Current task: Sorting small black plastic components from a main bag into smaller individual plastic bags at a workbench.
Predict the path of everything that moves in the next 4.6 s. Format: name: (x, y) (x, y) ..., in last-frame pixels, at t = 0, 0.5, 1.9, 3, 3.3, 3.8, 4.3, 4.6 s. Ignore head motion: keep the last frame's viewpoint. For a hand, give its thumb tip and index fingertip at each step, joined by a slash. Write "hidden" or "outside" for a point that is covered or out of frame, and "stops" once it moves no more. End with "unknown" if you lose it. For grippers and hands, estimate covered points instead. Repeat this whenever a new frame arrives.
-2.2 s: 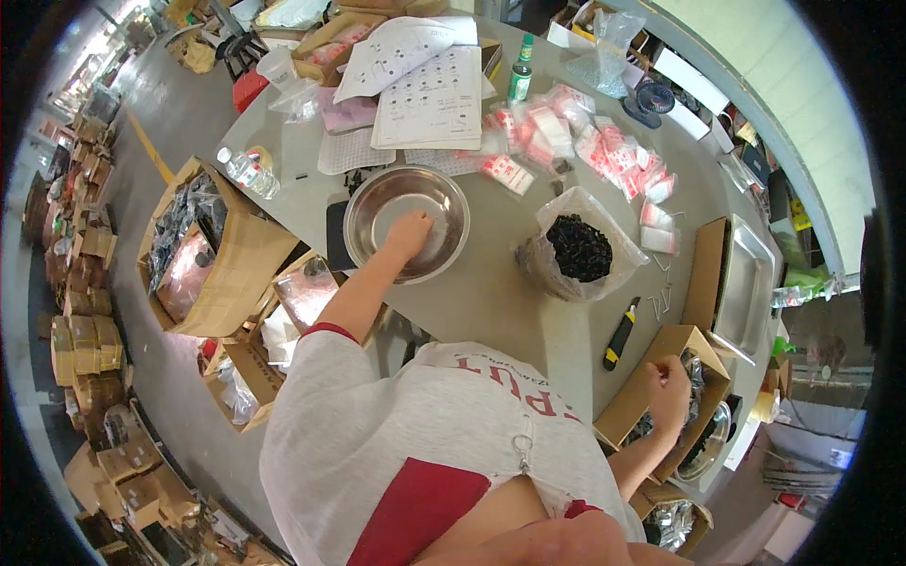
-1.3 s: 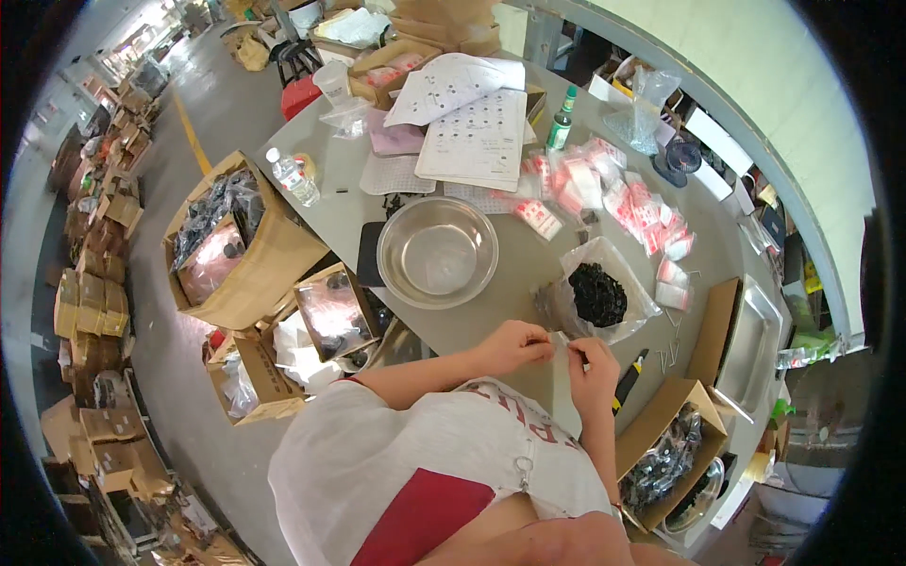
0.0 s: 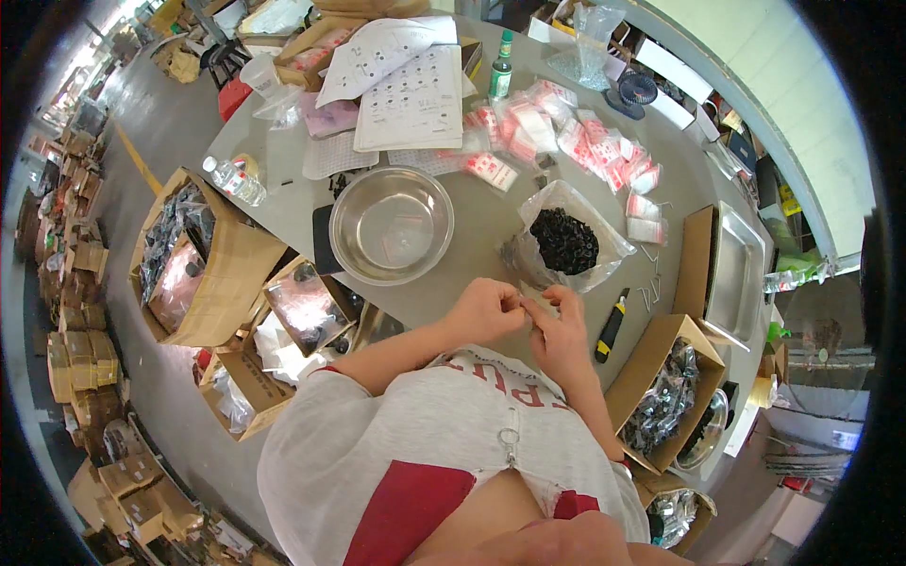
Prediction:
small clear zip bag: (525, 300) (513, 305) (548, 288) (526, 286) (527, 297) (525, 300) (540, 286) (545, 282)
left hand: (521, 314)/(510, 315) (511, 257)/(509, 286) (554, 307)/(551, 286) (541, 307)/(549, 282) (539, 322)/(542, 298) (539, 321)/(534, 305) (556, 309)/(548, 292) (556, 306)/(552, 289)
right hand: (542, 318)/(537, 305) (536, 339)/(525, 325) (578, 285)/(575, 276) (538, 274)/(540, 264) (568, 268)/(560, 243) (566, 265)/(564, 247) (583, 251)/(585, 246) (580, 261)/(583, 256)

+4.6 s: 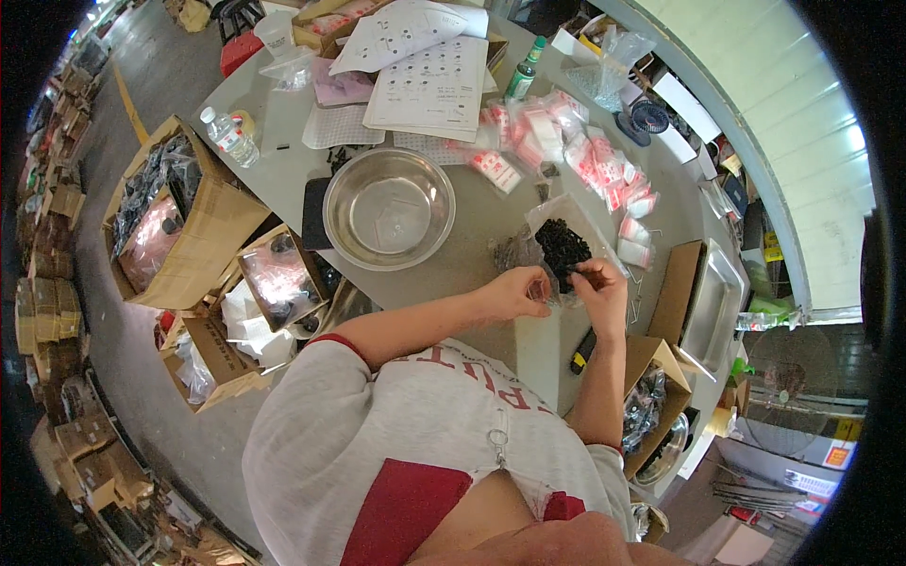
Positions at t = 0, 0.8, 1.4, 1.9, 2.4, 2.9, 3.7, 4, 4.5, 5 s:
small clear zip bag: (539, 290) (528, 305) (529, 297) (519, 295) (523, 300) (528, 303) (541, 322) (535, 337) stops
left hand: (548, 315)/(545, 298) (537, 328)/(538, 310) (543, 319)/(541, 302) (529, 315)/(527, 299) (534, 321)/(533, 303) (536, 323)/(540, 303) (541, 317)/(544, 309) (535, 332)/(535, 328) stops
right hand: (575, 274)/(579, 270) (566, 271)/(563, 257) (568, 257)/(565, 242) (572, 263)/(572, 253) (558, 260)/(561, 251) (545, 317)/(548, 301) (549, 329)/(558, 324) (540, 339)/(548, 332) stops

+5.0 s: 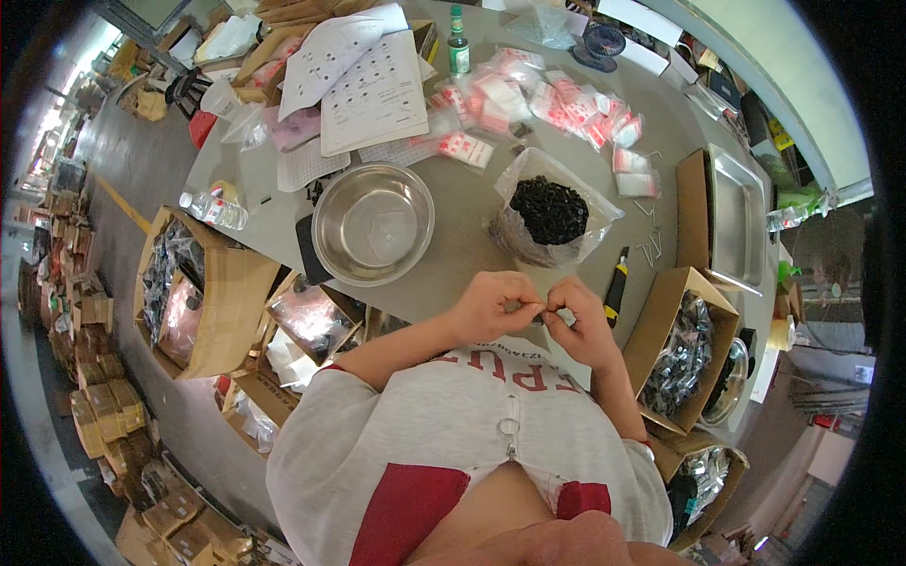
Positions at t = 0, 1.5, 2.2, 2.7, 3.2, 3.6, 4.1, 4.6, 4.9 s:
small clear zip bag: hidden (488, 279) (497, 276) (515, 275) (519, 274) (519, 278) (519, 289) (511, 285) (511, 296)
left hand: (534, 306)/(536, 304) (500, 274)/(490, 261) (505, 267)/(497, 255) (513, 271)/(505, 257) (509, 293)/(518, 284) (508, 292)/(515, 288) (512, 292)/(515, 291) (506, 292)/(502, 292) (512, 267)/(514, 280)
right hand: (547, 315)/(554, 305) (510, 309)/(512, 291) (517, 305)/(516, 288) (520, 300)/(527, 281) (525, 302)/(545, 273) (524, 306)/(540, 277) (526, 297)/(534, 282) (534, 296)/(528, 286) (527, 324)/(525, 311)

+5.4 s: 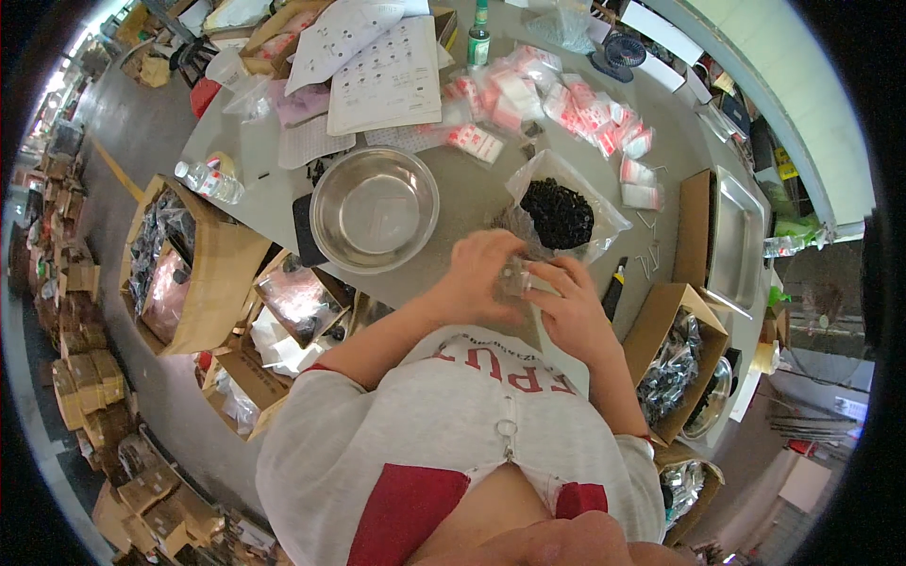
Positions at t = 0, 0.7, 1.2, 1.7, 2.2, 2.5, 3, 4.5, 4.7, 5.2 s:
small clear zip bag: (515, 279) (520, 279) (537, 271) (534, 280) (538, 276) (535, 284) (526, 276) (517, 282) (516, 281) (524, 285)
left hand: (526, 279)/(505, 249) (528, 300)/(527, 274) (546, 295)/(543, 269) (548, 303)/(544, 279) (547, 295)/(547, 271) (543, 306)/(546, 284) (539, 293)/(534, 270) (533, 306)/(531, 277) (531, 301)/(531, 283) (539, 307)/(550, 277)
right hand: (543, 306)/(527, 293) (583, 218)/(580, 215) (578, 248)/(576, 234) (567, 225)/(569, 214) (552, 277)/(548, 262) (565, 234)/(561, 217) (578, 233)/(576, 217) (560, 233)/(559, 211) (562, 240)/(563, 218) (538, 302)/(534, 287)

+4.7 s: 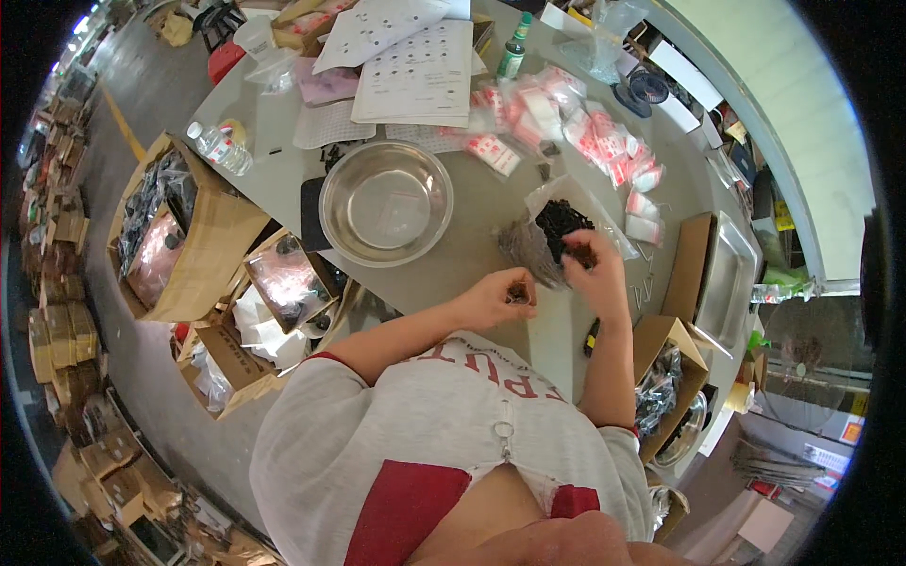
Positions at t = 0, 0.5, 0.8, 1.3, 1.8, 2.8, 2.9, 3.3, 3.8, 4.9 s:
small clear zip bag: (518, 294) (528, 299) (541, 305) (538, 320) (666, 358) hidden hidden hidden hidden hidden
small clear zip bag: hidden hidden hidden hidden (402, 208) (521, 289) (525, 290) (529, 303) (534, 299) (538, 300)
left hand: (530, 315)/(532, 298) (539, 322)/(552, 294) (537, 297)/(542, 287) (533, 306)/(536, 302) (430, 214)/(421, 201) (514, 296)/(515, 295) (521, 300)/(523, 303) (529, 299)/(527, 305) (532, 300)/(527, 306) (529, 308)/(526, 307)
right hand: (568, 260)/(571, 240) (541, 316)/(540, 302) (553, 307)/(560, 300) (548, 318)/(552, 311) (663, 366)/(665, 370) (530, 305)/(531, 296) (536, 304)/(536, 294) (532, 315)/(537, 292) (531, 318)/(542, 298) (537, 317)/(554, 295)

